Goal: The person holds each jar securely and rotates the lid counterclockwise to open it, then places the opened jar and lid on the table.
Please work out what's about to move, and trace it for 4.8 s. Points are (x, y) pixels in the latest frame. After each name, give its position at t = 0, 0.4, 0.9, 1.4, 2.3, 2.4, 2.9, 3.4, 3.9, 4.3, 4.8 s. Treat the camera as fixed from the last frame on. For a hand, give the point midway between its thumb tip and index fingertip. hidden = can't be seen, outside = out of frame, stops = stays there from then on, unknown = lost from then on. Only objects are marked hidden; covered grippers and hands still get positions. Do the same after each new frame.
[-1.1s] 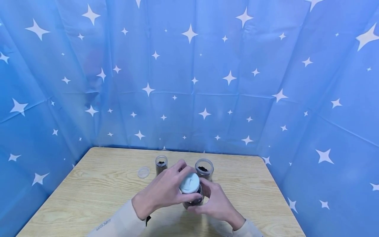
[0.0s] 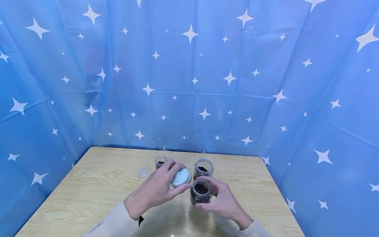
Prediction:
light blue jar lid: (181, 178) (178, 181) (177, 185) (175, 190) (170, 195) stops
round glass jar of dark tea leaves: (201, 193) (204, 193) (204, 192) (204, 192) (203, 192) (203, 192) (202, 192) (202, 191) (199, 192) (197, 194) (192, 195)
left hand: (193, 178) (189, 180) (188, 185) (186, 192) (179, 198) (179, 199) (177, 202) (178, 202) (182, 193) (182, 183) (171, 171)
right hand: (200, 192) (203, 191) (204, 191) (203, 191) (203, 191) (202, 191) (202, 191) (202, 192) (199, 192) (197, 195) (193, 196)

